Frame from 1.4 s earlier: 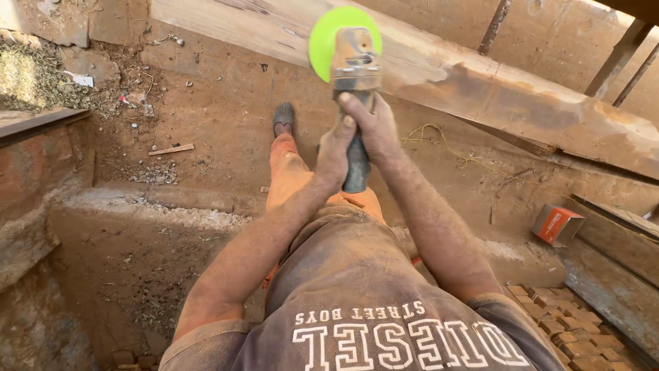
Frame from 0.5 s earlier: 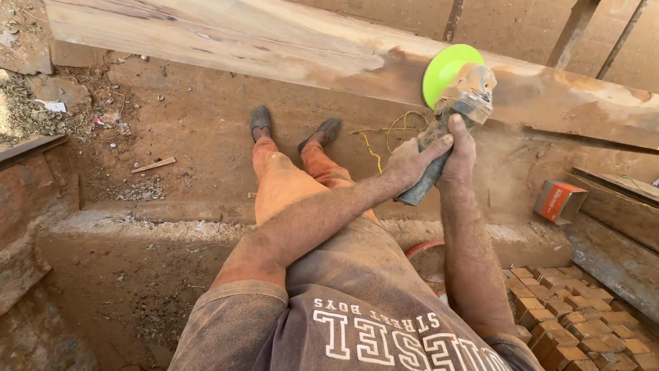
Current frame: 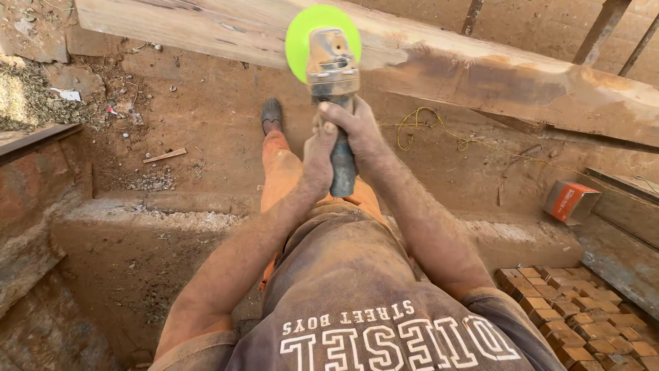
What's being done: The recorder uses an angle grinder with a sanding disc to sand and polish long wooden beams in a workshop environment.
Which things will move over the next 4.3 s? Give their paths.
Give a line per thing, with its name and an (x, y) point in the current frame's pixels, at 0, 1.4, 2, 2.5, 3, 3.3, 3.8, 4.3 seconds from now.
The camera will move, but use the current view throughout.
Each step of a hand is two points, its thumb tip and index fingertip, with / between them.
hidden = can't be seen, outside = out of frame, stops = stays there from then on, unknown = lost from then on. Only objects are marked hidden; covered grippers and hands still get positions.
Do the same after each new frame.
angle grinder with green sanding disc: (333, 91) (392, 103) (389, 106) (300, 92) (430, 119) (303, 98) (397, 110) (391, 111)
left hand: (329, 125)/(349, 135) (380, 138)/(389, 147) (376, 142)/(382, 149) (295, 130)/(320, 132) (417, 146)/(412, 155) (304, 130)/(326, 141) (386, 141)/(391, 137) (382, 147)/(394, 154)
right hand: (323, 107)/(322, 102) (381, 119)/(374, 114) (377, 122)/(370, 113) (292, 115)/(299, 101) (424, 128)/(414, 121) (293, 115)/(297, 102) (386, 123)/(378, 118) (384, 130)/(377, 127)

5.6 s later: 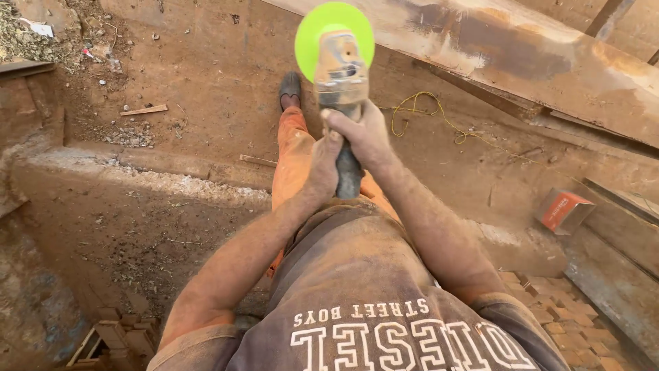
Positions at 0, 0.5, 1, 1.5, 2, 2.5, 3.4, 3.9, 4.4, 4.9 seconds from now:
angle grinder with green sanding disc: (341, 93) (393, 107) (417, 118) (463, 131) (438, 109) (413, 99) (392, 100) (402, 92) (492, 135) (343, 83)
left hand: (339, 135)/(361, 149) (381, 146)/(389, 157) (401, 152)/(405, 158) (444, 164)/(430, 163) (418, 149)/(418, 162) (398, 138)/(404, 146) (382, 137)/(391, 147) (385, 132)/(398, 147) (472, 163)/(455, 164) (332, 120)/(359, 138)
right hand: (329, 114)/(333, 101) (379, 124)/(373, 116) (404, 130)/(398, 125) (454, 143)/(442, 137) (422, 124)/(414, 119) (396, 116)/(388, 110) (377, 115)/(371, 109) (387, 109)/(381, 104) (486, 142)/(468, 135) (330, 103)/(337, 89)

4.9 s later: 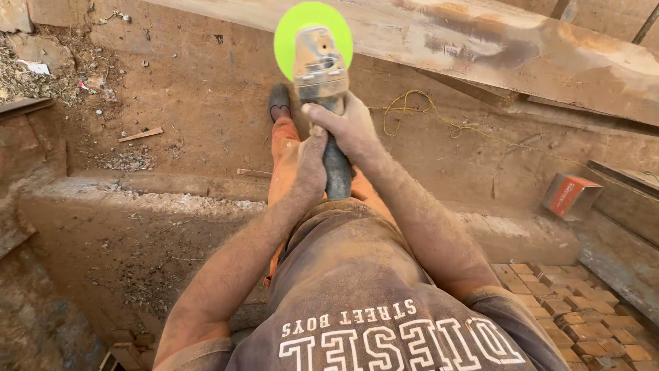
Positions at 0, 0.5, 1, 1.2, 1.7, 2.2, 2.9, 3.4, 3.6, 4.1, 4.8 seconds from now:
angle grinder with green sanding disc: (322, 89) (468, 123) (323, 81) (397, 101) (432, 117) (436, 114) (442, 128) (445, 118) (403, 109) (413, 103) (345, 89)
left hand: (316, 126)/(344, 141) (449, 150)/(439, 157) (321, 119)/(343, 128) (377, 135)/(391, 152) (418, 146)/(414, 161) (418, 145)/(411, 156) (425, 154)/(421, 159) (428, 146)/(416, 157) (388, 141)/(393, 155) (389, 135)/(395, 150) (340, 124)/(360, 136)
right hand: (311, 109)/(318, 95) (457, 131)/(443, 129) (313, 103)/(323, 88) (385, 115)/(380, 108) (424, 123)/(416, 121) (422, 125)/(414, 120) (431, 133)/(422, 129) (432, 125)/(422, 123) (391, 120)/(386, 116) (399, 116)/(393, 111) (339, 104)/(344, 87)

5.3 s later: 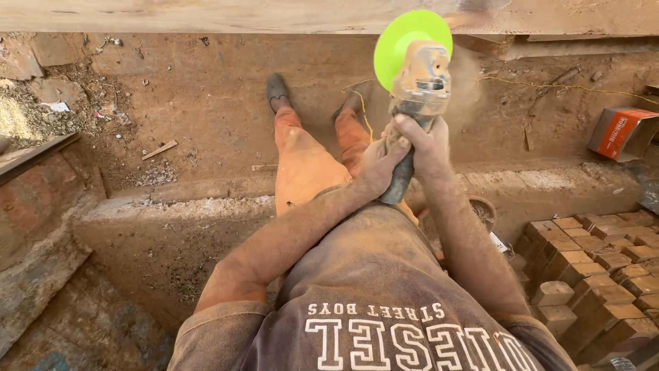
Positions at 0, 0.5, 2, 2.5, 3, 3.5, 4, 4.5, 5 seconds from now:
angle grinder with green sanding disc: (417, 101) (364, 108) (249, 112) (328, 102) (300, 94) (450, 88) (284, 89) (368, 88) (369, 81)
left hand: (402, 137)/(412, 145) (355, 145)/(371, 157) (256, 148)/(282, 140) (331, 142)/(349, 146) (301, 133)/(334, 138) (438, 122)/(437, 137) (290, 125)/(324, 131) (368, 123)/(384, 134) (366, 120)/(386, 138)
right hand: (401, 118)/(396, 112) (349, 127)/(349, 114) (247, 134)/(248, 121) (316, 127)/(312, 117) (292, 120)/(294, 109) (439, 104)/(426, 99) (278, 110)/(282, 97) (358, 105)/(353, 98) (360, 106)/(355, 104)

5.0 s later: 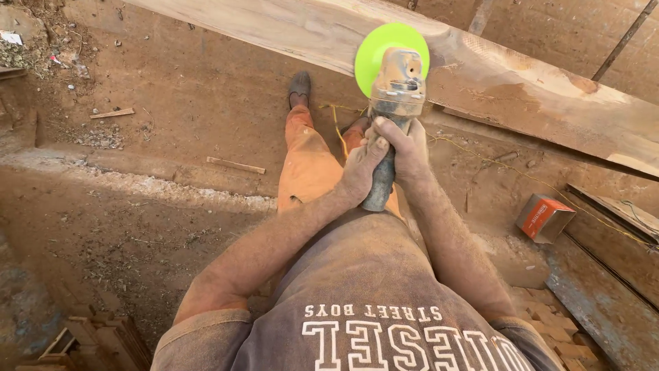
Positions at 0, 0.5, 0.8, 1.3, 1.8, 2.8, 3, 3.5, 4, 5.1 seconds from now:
angle grinder with green sanding disc: (394, 105) (452, 130) (344, 75) (384, 90) (395, 106) (458, 96) (498, 112) (378, 89) (422, 93) (358, 75)
left hand: (381, 140)/(392, 163) (434, 157)/(431, 172) (337, 109)/(359, 125) (372, 124)/(383, 138) (384, 140)/(387, 157) (443, 129)/(447, 147) (477, 144)/(466, 162) (371, 124)/(394, 139) (410, 124)/(420, 145) (351, 105)/(362, 100)
right hand: (381, 124)/(375, 122) (440, 137)/(430, 132) (336, 90)/(338, 83) (373, 101)/(369, 101) (379, 116)/(374, 114) (446, 109)/(439, 103) (487, 120)/(472, 116) (363, 110)/(370, 96) (410, 103)/(403, 103) (350, 97)/(350, 90)

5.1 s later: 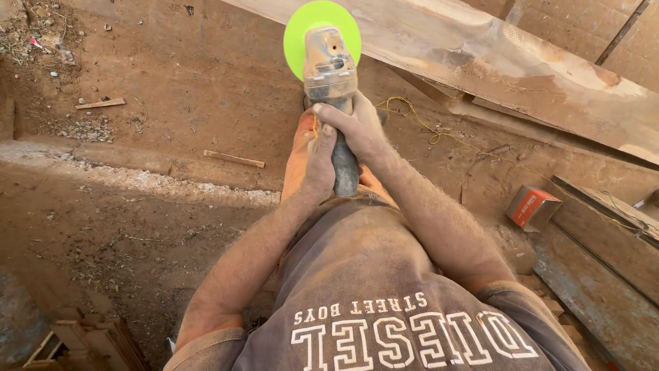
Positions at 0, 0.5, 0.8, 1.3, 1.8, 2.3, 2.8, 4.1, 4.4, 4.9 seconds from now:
angle grinder with green sanding disc: (331, 87) (435, 118) (367, 87) (453, 138) (480, 169) (477, 197) (416, 172) (452, 158) (483, 156) (444, 151)
left hand: (321, 121)/(335, 112) (423, 150)/(419, 167) (357, 121)/(379, 137) (440, 166)/(428, 170) (426, 165)/(409, 151) (341, 45)/outside outside outside outside outside
right hand: (321, 111)/(323, 100) (425, 128)/(417, 123) (361, 106)/(365, 91) (450, 150)/(436, 140) (465, 174)/(469, 159) (466, 203)/(468, 182) (395, 179)/(410, 170) (431, 161)/(442, 156) (466, 156)/(474, 152) (421, 159)/(438, 150)

